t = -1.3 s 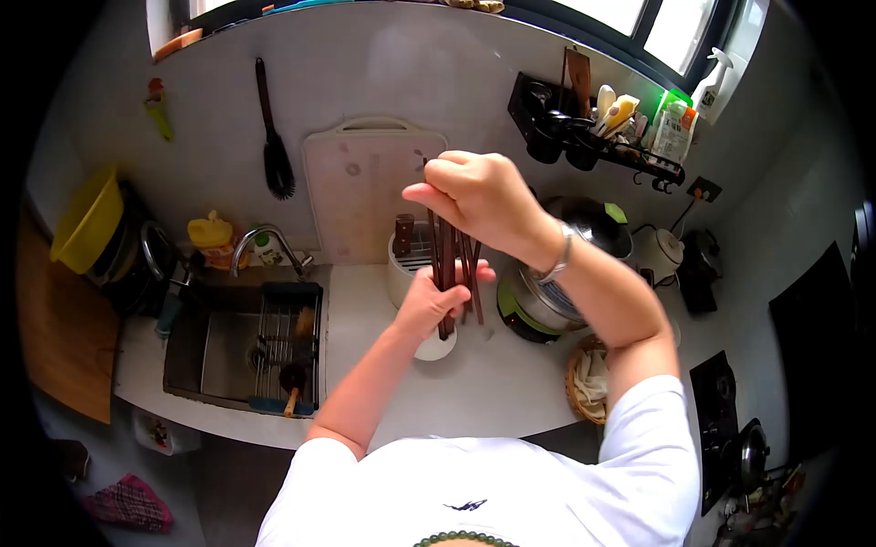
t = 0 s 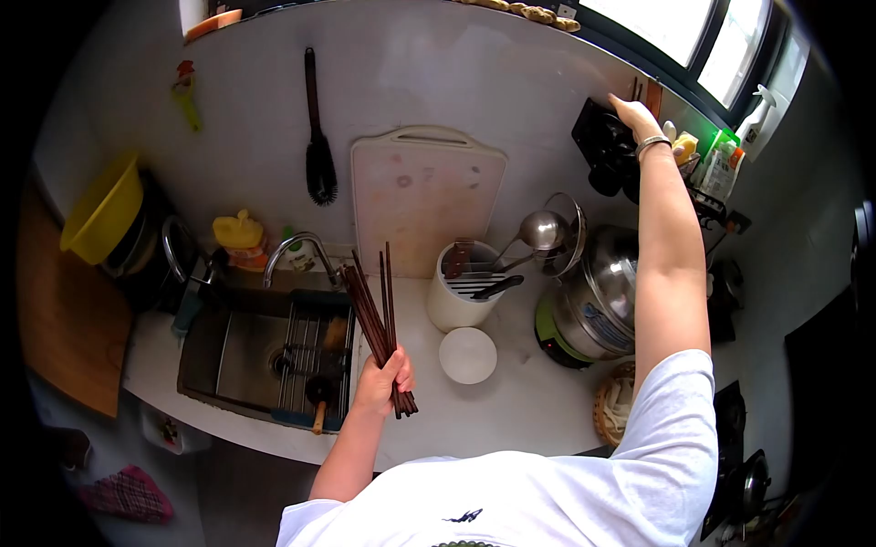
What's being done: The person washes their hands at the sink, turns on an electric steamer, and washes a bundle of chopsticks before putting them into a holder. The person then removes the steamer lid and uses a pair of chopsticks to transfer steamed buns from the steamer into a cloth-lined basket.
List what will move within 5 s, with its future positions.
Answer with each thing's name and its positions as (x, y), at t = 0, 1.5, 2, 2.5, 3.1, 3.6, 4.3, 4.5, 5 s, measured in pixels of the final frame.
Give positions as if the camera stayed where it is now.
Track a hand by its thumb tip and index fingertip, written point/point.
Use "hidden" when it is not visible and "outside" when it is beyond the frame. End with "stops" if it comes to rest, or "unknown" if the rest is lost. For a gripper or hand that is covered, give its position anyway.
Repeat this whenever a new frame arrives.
bundle of dark wooden chopsticks: hidden (352, 458) (300, 469) (200, 398) (201, 349) (191, 337) (210, 321) (210, 321) (199, 317)
right hand: (605, 94)/(621, 108) (360, 423)/(357, 425) (283, 464)/(284, 468) (196, 365)/(200, 348) (202, 313)/(201, 318) (205, 294)/(203, 301) (216, 286)/(214, 284) (208, 288)/(211, 285) (201, 287)/(203, 287)

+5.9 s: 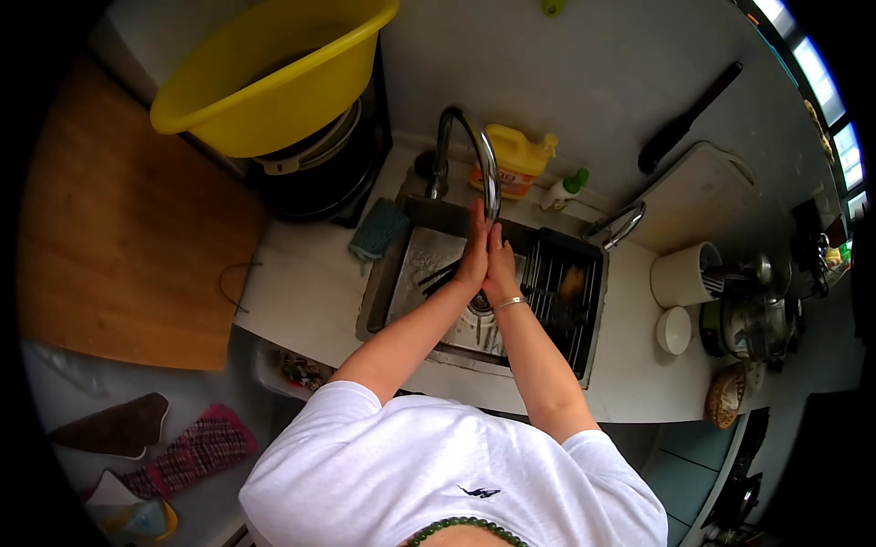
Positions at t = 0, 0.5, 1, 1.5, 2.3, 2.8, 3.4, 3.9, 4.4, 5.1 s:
bundle of dark wooden chopsticks: (457, 269) (468, 257) (464, 265) (460, 266) (495, 276) (495, 290) (504, 305) (511, 309) (539, 307) (582, 344)
left hand: (474, 221)/(491, 218) (459, 285)/(452, 274) (453, 291)/(445, 283) (458, 264)/(453, 248) (444, 268)/(461, 268) (452, 278)/(460, 284) (466, 283)/(473, 288) (460, 274)/(471, 281) (458, 295)/(463, 294) (436, 304)/(436, 294)
right hand: (496, 223)/(485, 226) (489, 212)/(478, 225) (481, 216)/(482, 230) (510, 208)/(499, 229) (566, 233)/(546, 257) (536, 255)/(538, 263) (530, 293)/(530, 301) (511, 311)/(514, 308) (543, 291)/(545, 293) (583, 329)/(573, 336)

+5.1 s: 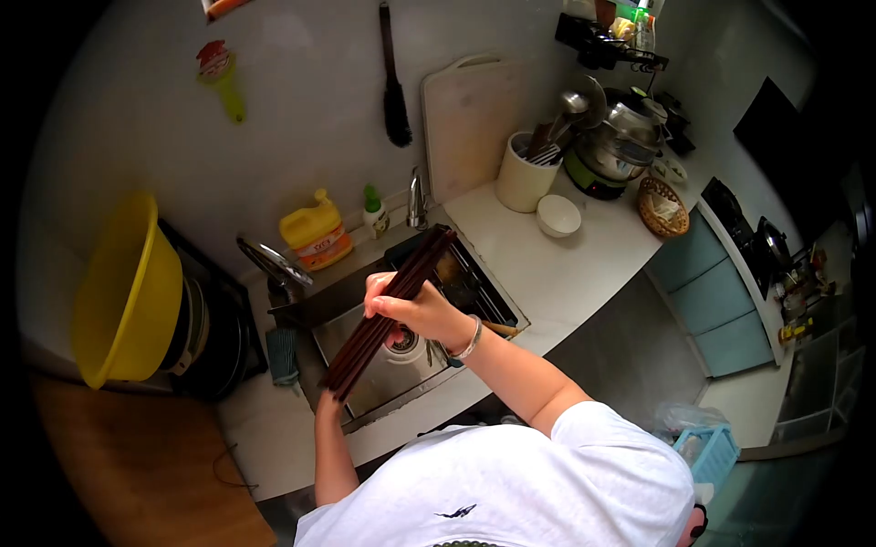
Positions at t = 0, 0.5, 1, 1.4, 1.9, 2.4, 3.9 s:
bundle of dark wooden chopsticks: (387, 312) (566, 287) (691, 164) (692, 42) (622, 14) (602, 11) (603, 15)
left hand: (352, 371)/(349, 365) (415, 362)/(400, 355) (474, 325)/(459, 316) (488, 292)/(476, 283) (519, 306)/(506, 301) (529, 298)/(515, 294) (521, 317)/(507, 313)
right hand: (374, 303)/(378, 313) (557, 286)/(559, 287) (688, 154)/(685, 157) (688, 32)/(682, 31) (618, 14)/(616, 13) (597, 22)/(599, 22) (606, 15)/(610, 17)

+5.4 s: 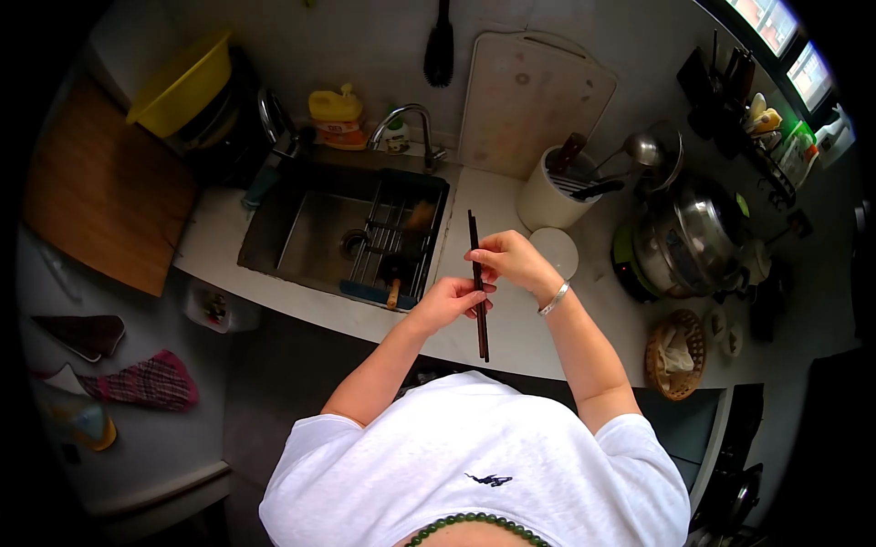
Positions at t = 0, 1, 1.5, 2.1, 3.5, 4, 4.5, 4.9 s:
pair of dark wooden chopsticks: (478, 284) (472, 284) (552, 325) (673, 469) (746, 397) (751, 382) (741, 380) (739, 376)
left hand: (484, 293)/(494, 292) (418, 281)/(439, 262) (383, 280)/(380, 256) (612, 410)/(617, 388) (665, 356)/(660, 336) (679, 373)/(668, 355) (679, 368)/(673, 370) (680, 367)/(676, 363)
right hand: (474, 253)/(475, 262) (554, 261)/(521, 273) (558, 329)/(548, 326) (682, 476)/(675, 471) (754, 411)/(750, 406) (759, 389)/(755, 386) (752, 386)/(746, 382) (751, 385)/(745, 381)

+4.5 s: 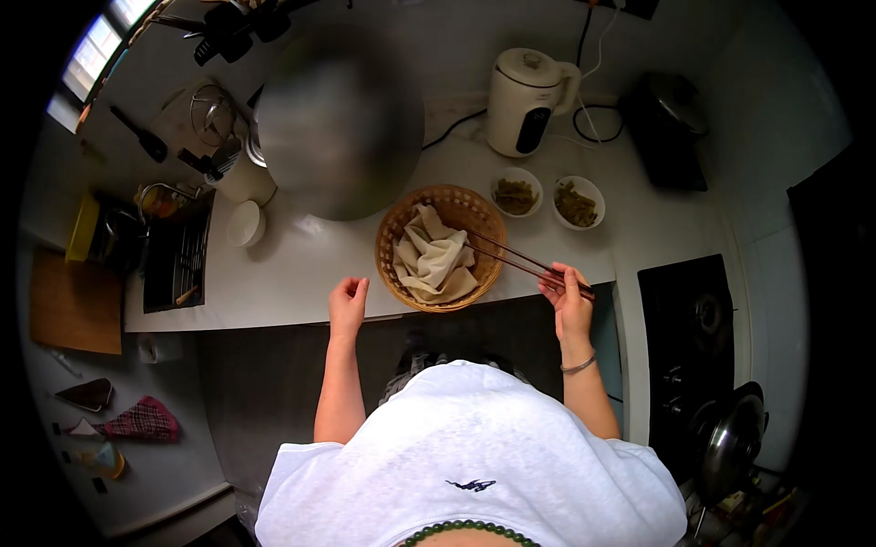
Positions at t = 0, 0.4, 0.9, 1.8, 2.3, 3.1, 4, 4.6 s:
pair of dark wooden chopsticks: (530, 265) (530, 258) (493, 238) (527, 264) (506, 232) (431, 171) (294, 115) (488, 139)
steel steamer lid with green knob: (323, 102) (323, 102) (323, 102) (318, 106) (191, 174) (237, 267) (234, 263) (223, 263)
white steamed bun: hidden hidden hidden hidden (313, 124) (313, 124) (302, 129) (432, 126)
left hand: (364, 280)/(363, 284) (352, 279)/(343, 275) (348, 277)/(338, 256) (303, 63)/(291, 51) (153, 133)/(144, 118) (222, 257)/(208, 249) (230, 261)/(203, 253) (330, 270)/(323, 248)
right hand: (572, 268)/(554, 266) (578, 267)/(558, 263) (527, 249)/(515, 243) (567, 291)/(555, 275) (558, 250)/(539, 237) (487, 188)/(474, 177) (287, 94)/(293, 99) (518, 114)/(506, 136)

